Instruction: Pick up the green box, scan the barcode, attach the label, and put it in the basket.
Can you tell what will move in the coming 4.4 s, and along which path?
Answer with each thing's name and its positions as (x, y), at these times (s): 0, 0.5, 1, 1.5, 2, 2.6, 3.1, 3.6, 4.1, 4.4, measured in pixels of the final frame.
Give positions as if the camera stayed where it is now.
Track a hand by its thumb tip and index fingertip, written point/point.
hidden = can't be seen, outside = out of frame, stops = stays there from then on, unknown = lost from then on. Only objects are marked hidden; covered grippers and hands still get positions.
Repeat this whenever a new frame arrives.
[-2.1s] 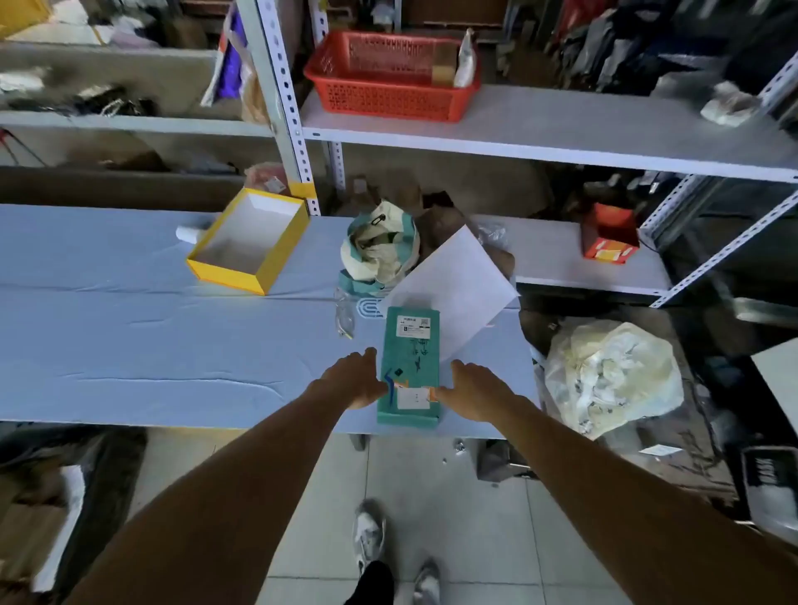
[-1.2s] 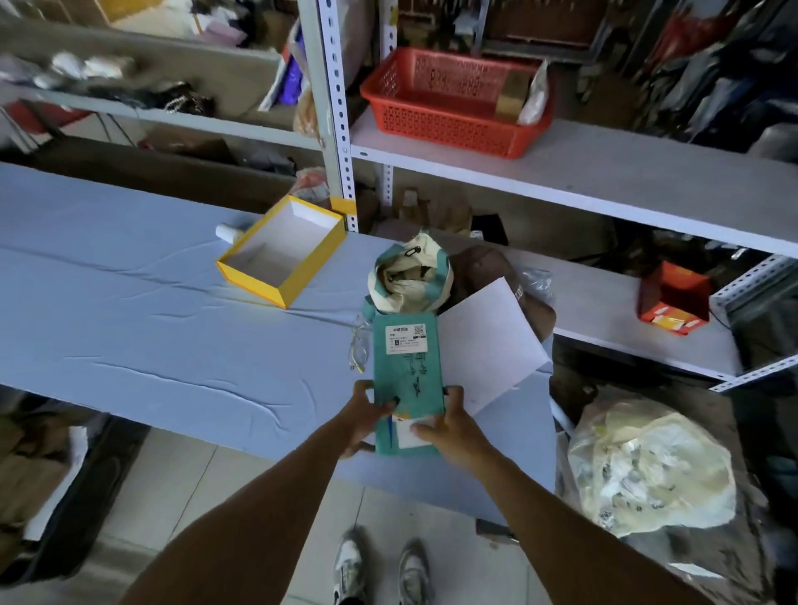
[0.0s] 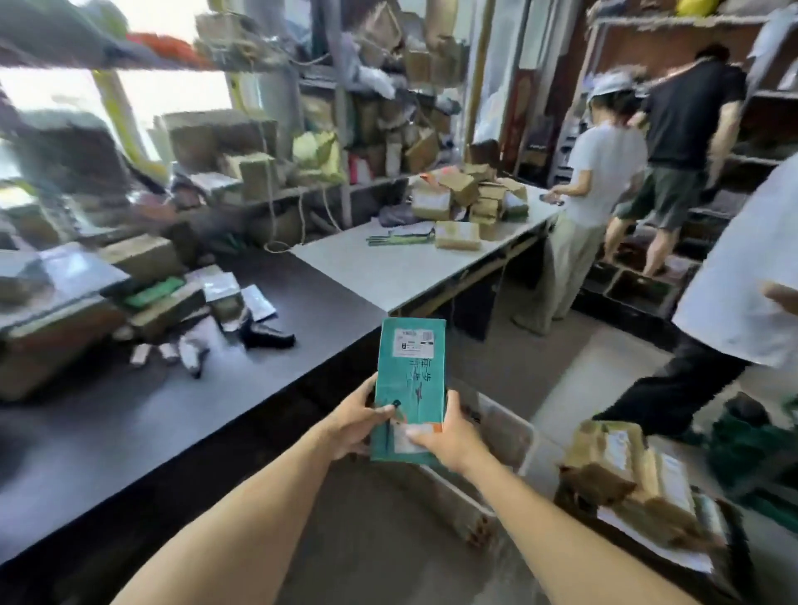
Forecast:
green box: (410, 388) (224, 363) (128, 370) (111, 367) (106, 368) (109, 376) (129, 347) (137, 341) (108, 312) (108, 313)
black barcode scanner: (264, 337) (264, 337) (264, 337) (264, 337) (264, 337) (264, 337) (264, 337) (244, 325) (147, 266) (147, 265)
left hand: (396, 411)/(395, 377) (216, 384)/(194, 367) (121, 388)/(96, 381) (108, 380)/(98, 374) (103, 379)/(92, 367) (101, 380)/(79, 386) (123, 344)/(127, 351) (131, 334)/(127, 346) (117, 311)/(88, 313) (114, 312)/(85, 314)
right hand: (407, 428)/(434, 394) (241, 391)/(245, 356) (156, 390)/(154, 359) (124, 384)/(132, 366) (116, 382)/(128, 375) (118, 390)/(126, 379) (186, 333)/(201, 319) (243, 328)/(245, 320) (127, 270)/(131, 266) (127, 267)/(131, 263)

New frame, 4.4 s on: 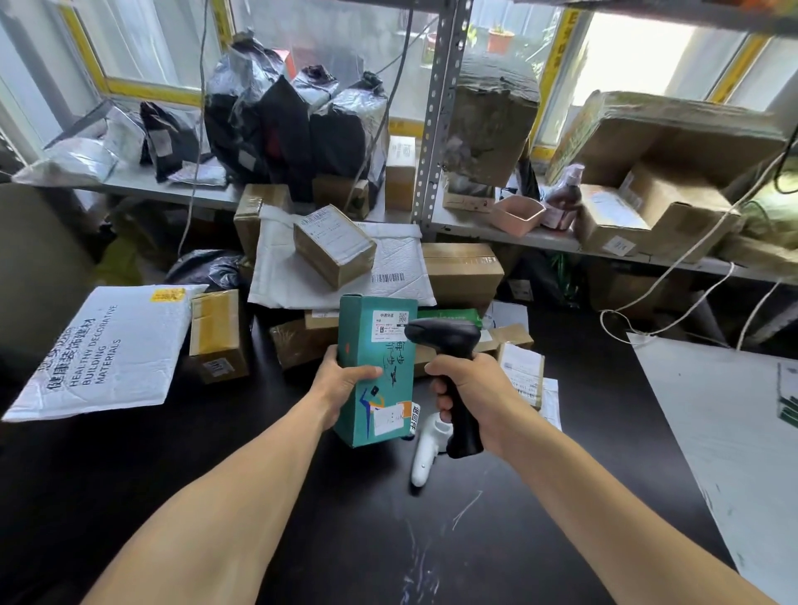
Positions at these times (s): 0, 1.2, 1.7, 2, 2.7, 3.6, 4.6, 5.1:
green box: (378, 369) (348, 430) (341, 440) (331, 461) stops
black barcode scanner: (454, 372) (491, 448) (499, 463) stops
roll of white labels: (413, 419) (413, 419) (389, 400) (372, 388) (350, 390) (350, 391) (349, 397) (347, 400)
left hand: (384, 376)/(360, 352) (341, 429)/(341, 429) (340, 440)/(316, 435) (339, 377)/(332, 383) (346, 381)/(350, 383) (348, 384)/(349, 388) (345, 394)/(354, 385) (351, 375)/(358, 375)
right hand: (428, 372)/(436, 375) (479, 454)/(500, 433) (408, 422)/(403, 409) (362, 406)/(369, 360) (348, 389)/(355, 386) (339, 390)/(347, 383) (353, 387)/(353, 383) (354, 379)/(349, 382)

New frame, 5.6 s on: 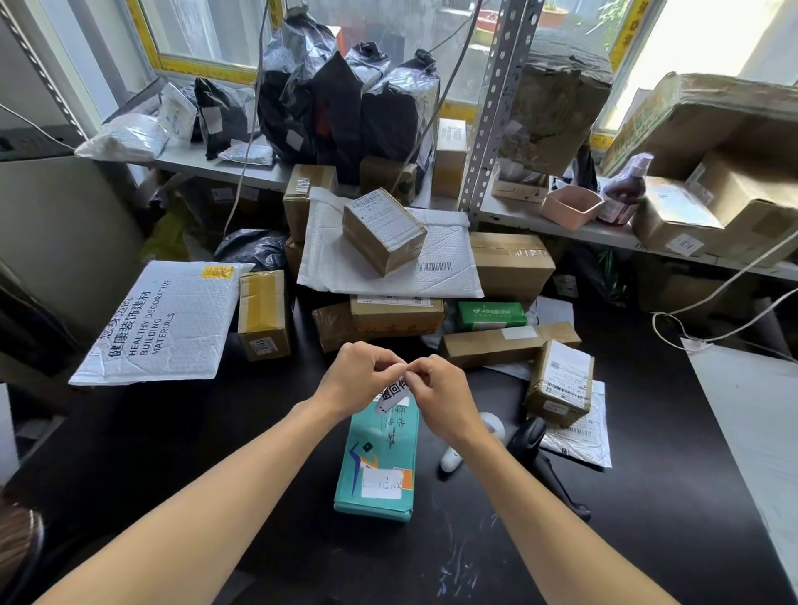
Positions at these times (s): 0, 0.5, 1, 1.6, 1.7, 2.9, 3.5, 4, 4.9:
roll of white labels: (394, 393) (397, 402) (448, 441) (444, 394) stops
single white printed label: hidden hidden (383, 377) (404, 419) (398, 422) (374, 469) (378, 491) stops
left hand: (404, 365)/(410, 369) (405, 371)/(405, 380) (366, 364)/(372, 374) (391, 395)/(402, 408) (393, 410)/(396, 410) (358, 466)/(365, 463) (360, 484)/(349, 495) (367, 484)/(343, 478) (372, 477)/(357, 463)
right hand: (407, 368)/(400, 373) (411, 377)/(406, 382) (468, 436)/(464, 442) (412, 418)/(412, 419) (407, 423)/(409, 425) (388, 472)/(393, 457) (397, 486)/(402, 475) (401, 477)/(405, 475) (395, 476)/(405, 467)

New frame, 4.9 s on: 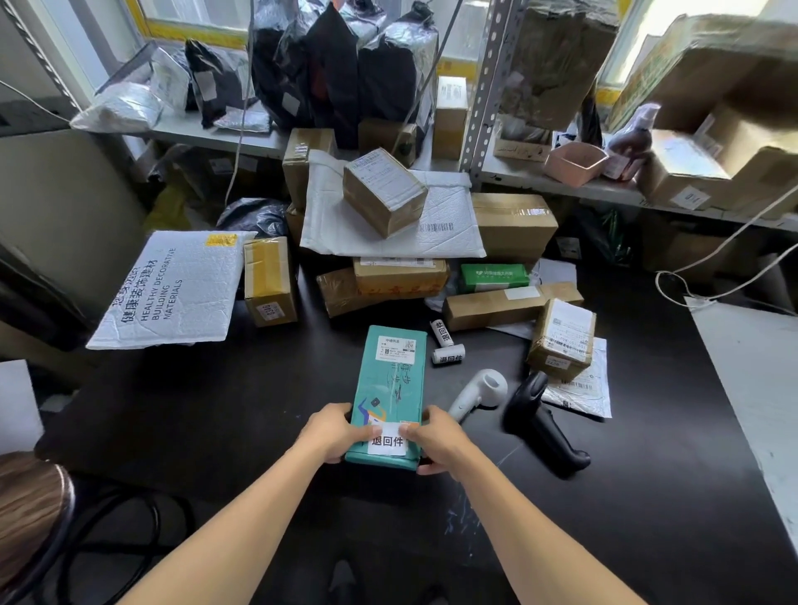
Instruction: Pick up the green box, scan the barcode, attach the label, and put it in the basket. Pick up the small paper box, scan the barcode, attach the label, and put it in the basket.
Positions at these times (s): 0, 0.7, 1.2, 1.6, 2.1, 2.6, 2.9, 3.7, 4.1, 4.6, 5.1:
green box: (389, 395) (391, 379) (660, 394) outside outside outside outside outside outside outside hidden
single white printed label: (388, 439) (392, 431) (628, 457) outside outside outside outside outside outside outside hidden
left hand: (380, 428)/(366, 416) (383, 422)/(372, 402) (613, 441)/(604, 404) outside outside outside outside outside outside outside (447, 330)/(438, 245)
right hand: (402, 427)/(412, 419) (410, 414)/(407, 396) (655, 447)/(644, 427) outside outside outside outside outside outside outside (542, 349)/(574, 296)

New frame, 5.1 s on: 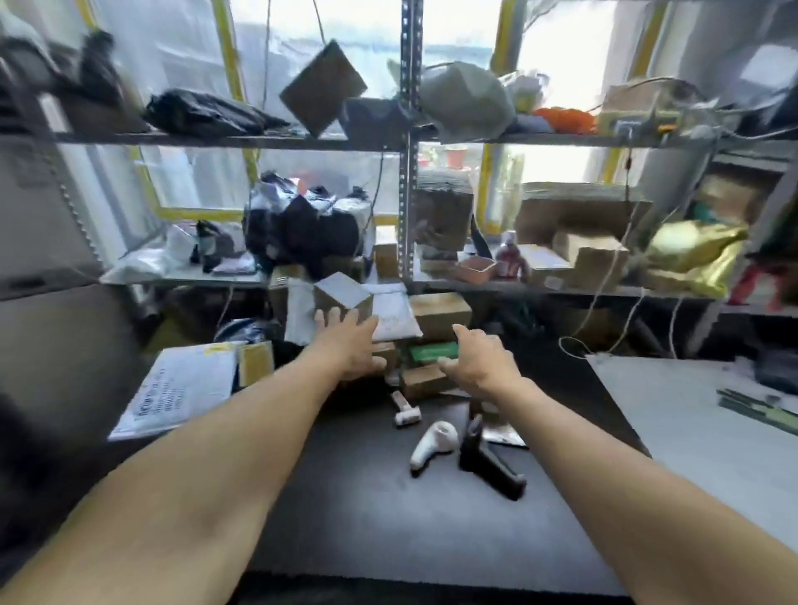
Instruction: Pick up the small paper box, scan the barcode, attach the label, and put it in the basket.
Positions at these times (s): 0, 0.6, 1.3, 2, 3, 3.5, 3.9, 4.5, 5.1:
black barcode scanner: (487, 460) (487, 460) hidden hidden (438, 385) (436, 383) (467, 423) (471, 427) (475, 432)
roll of white labels: (408, 417) (408, 417) (408, 417) (408, 417) (408, 417) (408, 417) (408, 417) (408, 417) (410, 397)
small brown cardboard box with white shipping label: (343, 298) (343, 298) (358, 272) (435, 365) (372, 394) (373, 394) (380, 418) (375, 448) (376, 453)
left hand: (385, 358)/(375, 313) (334, 321)/(319, 290) (356, 293)/(343, 273) (449, 374)/(439, 368) (386, 406)/(357, 389) (389, 403)/(356, 389) (387, 429)/(374, 417) (375, 440)/(355, 442) (372, 414)/(351, 392)
right hand: (439, 359)/(456, 330) (360, 318)/(380, 302) (347, 283)/(379, 269) (434, 395)/(466, 360) (425, 389)/(430, 385) (422, 386)/(425, 383) (465, 436)/(472, 424) (443, 426)/(445, 408) (410, 396)/(410, 391)

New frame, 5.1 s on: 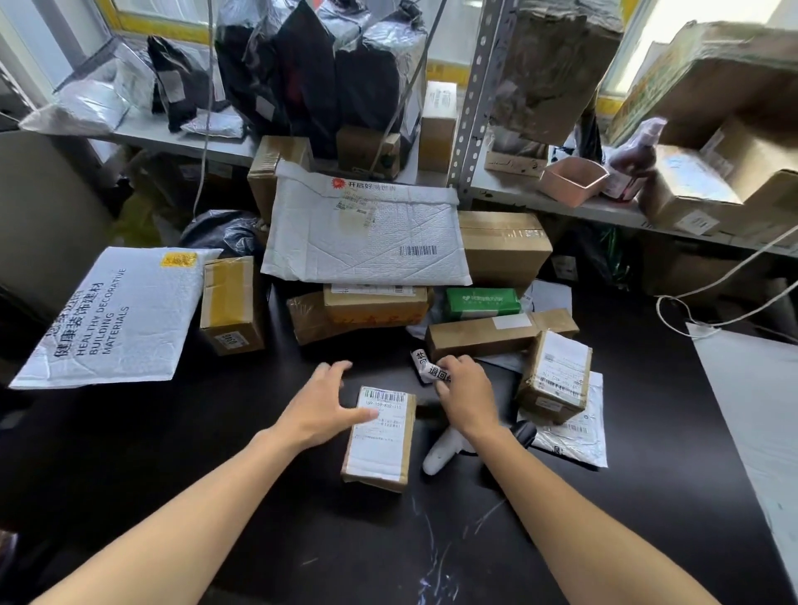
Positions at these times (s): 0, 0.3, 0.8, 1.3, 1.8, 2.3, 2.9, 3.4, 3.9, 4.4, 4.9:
roll of white labels: (436, 373) (414, 359) (410, 381) (403, 379) (390, 383) (388, 380) (374, 375) (364, 377) (365, 394) (362, 400) (351, 407)
left hand: (378, 411)/(353, 361) (421, 368)/(417, 351) (403, 381)/(408, 372) (377, 371)/(382, 374) (372, 356)/(390, 360) (382, 362)/(380, 352) (376, 359)/(372, 356) (359, 366)/(366, 369) (361, 373)/(362, 362) (354, 372)/(354, 369) (339, 378)/(340, 372)
right hand: (438, 378)/(438, 368) (411, 367)/(414, 363) (421, 393)/(413, 348) (422, 409)/(412, 389) (388, 390)/(388, 400) (389, 379)/(385, 344) (376, 370)/(377, 363) (371, 376)/(375, 375) (360, 372)/(359, 364) (361, 380)/(362, 377) (361, 384)/(356, 378)

